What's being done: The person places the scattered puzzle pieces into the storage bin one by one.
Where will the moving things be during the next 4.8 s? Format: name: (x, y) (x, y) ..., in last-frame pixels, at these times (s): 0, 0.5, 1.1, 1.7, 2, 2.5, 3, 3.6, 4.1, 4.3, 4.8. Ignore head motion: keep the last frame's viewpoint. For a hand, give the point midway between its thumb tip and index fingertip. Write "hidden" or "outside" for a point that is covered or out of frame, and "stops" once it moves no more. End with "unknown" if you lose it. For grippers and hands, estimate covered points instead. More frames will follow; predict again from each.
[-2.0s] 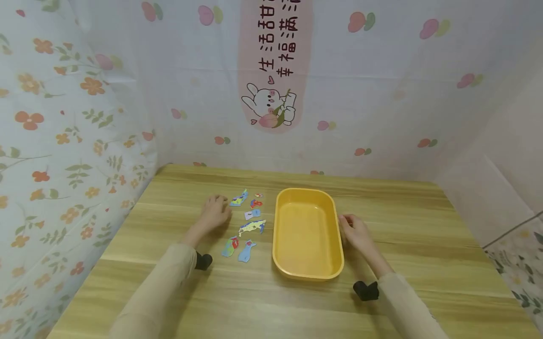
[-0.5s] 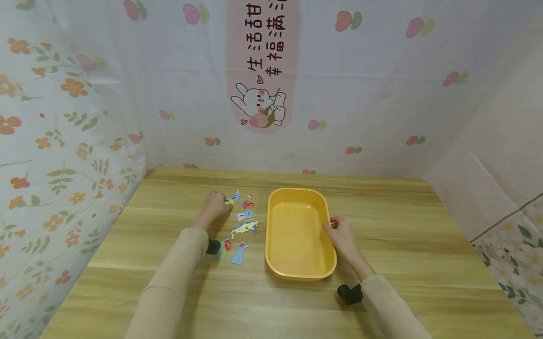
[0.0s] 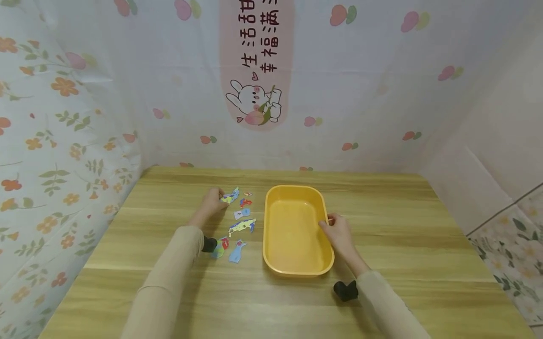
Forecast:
blue and yellow curved puzzle piece: (231, 196) (232, 194) (247, 187) (275, 187) (286, 192) (291, 204) (295, 208) stops
left hand: (228, 200) (227, 197) (242, 189) (271, 188) (281, 192) (290, 200) (294, 203) (295, 203) (293, 192) (282, 183) (260, 185)

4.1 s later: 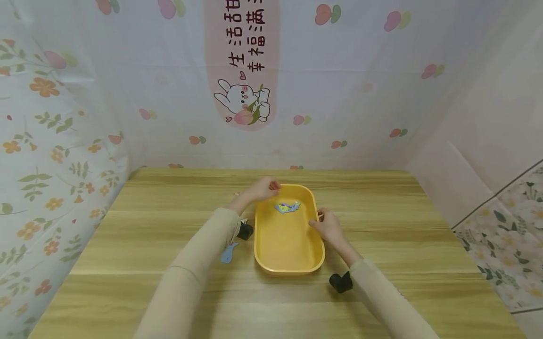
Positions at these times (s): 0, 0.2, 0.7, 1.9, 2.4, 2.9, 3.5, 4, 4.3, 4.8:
tiny orange and white puzzle piece: (238, 194) hidden hidden (238, 194) (238, 192) (244, 186) (263, 185) (275, 198) hidden hidden
left hand: (284, 191) (273, 182) (251, 184) (240, 195) (240, 193) (247, 189) (266, 186) (278, 198) (278, 202) (276, 203)

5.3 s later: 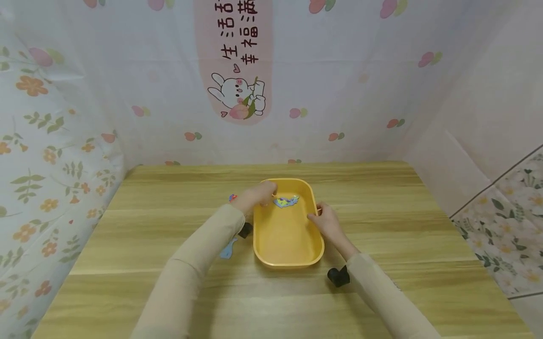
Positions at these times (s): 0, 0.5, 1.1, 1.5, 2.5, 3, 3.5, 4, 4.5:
small red and purple puzzle piece: (233, 198) (233, 198) (233, 198) (235, 197) (235, 192) (237, 187) (247, 181) (259, 181) (271, 194)
left hand: (276, 198) (266, 179) (240, 196) (236, 200) (233, 191) (236, 185) (246, 180) (260, 179) (274, 191)

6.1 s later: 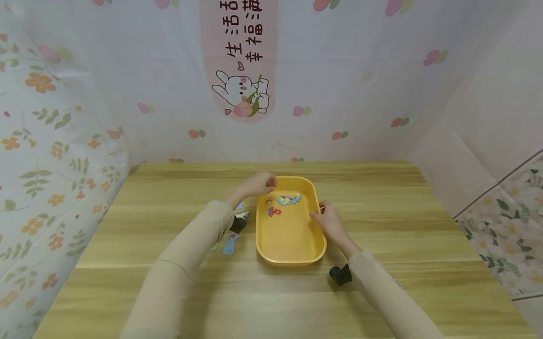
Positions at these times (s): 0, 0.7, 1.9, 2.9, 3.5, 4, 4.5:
small pale blue and lilac puzzle piece: (239, 206) (239, 206) (237, 197) (267, 186) (288, 203) (294, 210) (294, 210)
left hand: (277, 189) (234, 205) (233, 196) (263, 186) (285, 199) (291, 206) (287, 188)

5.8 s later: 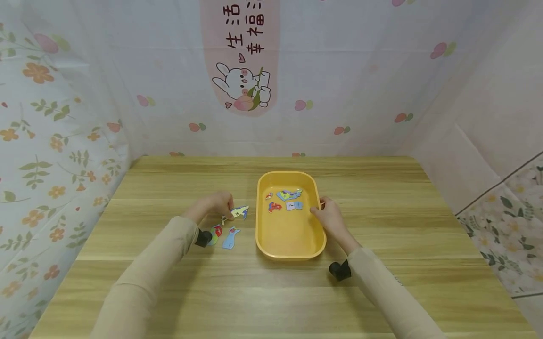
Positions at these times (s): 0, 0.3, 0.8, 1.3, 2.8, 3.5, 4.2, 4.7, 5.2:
long yellow spotted puzzle piece: (238, 212) (237, 210) (237, 199) (241, 190) (281, 195) (278, 217) (278, 221) stops
left hand: (234, 215) (233, 212) (234, 201) (236, 191) (280, 197) (275, 215) (274, 214) (280, 194) (255, 189)

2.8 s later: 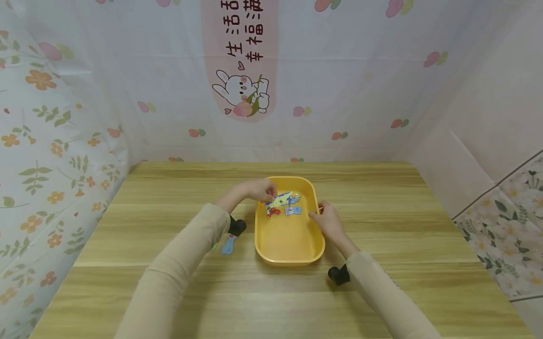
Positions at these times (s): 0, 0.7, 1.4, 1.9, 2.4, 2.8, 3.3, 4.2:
long yellow spotted puzzle piece: (280, 200) (277, 221) (276, 225) stops
left hand: (279, 201) (274, 219) (273, 218) (278, 198) (254, 193) (236, 216) (235, 236) (233, 236)

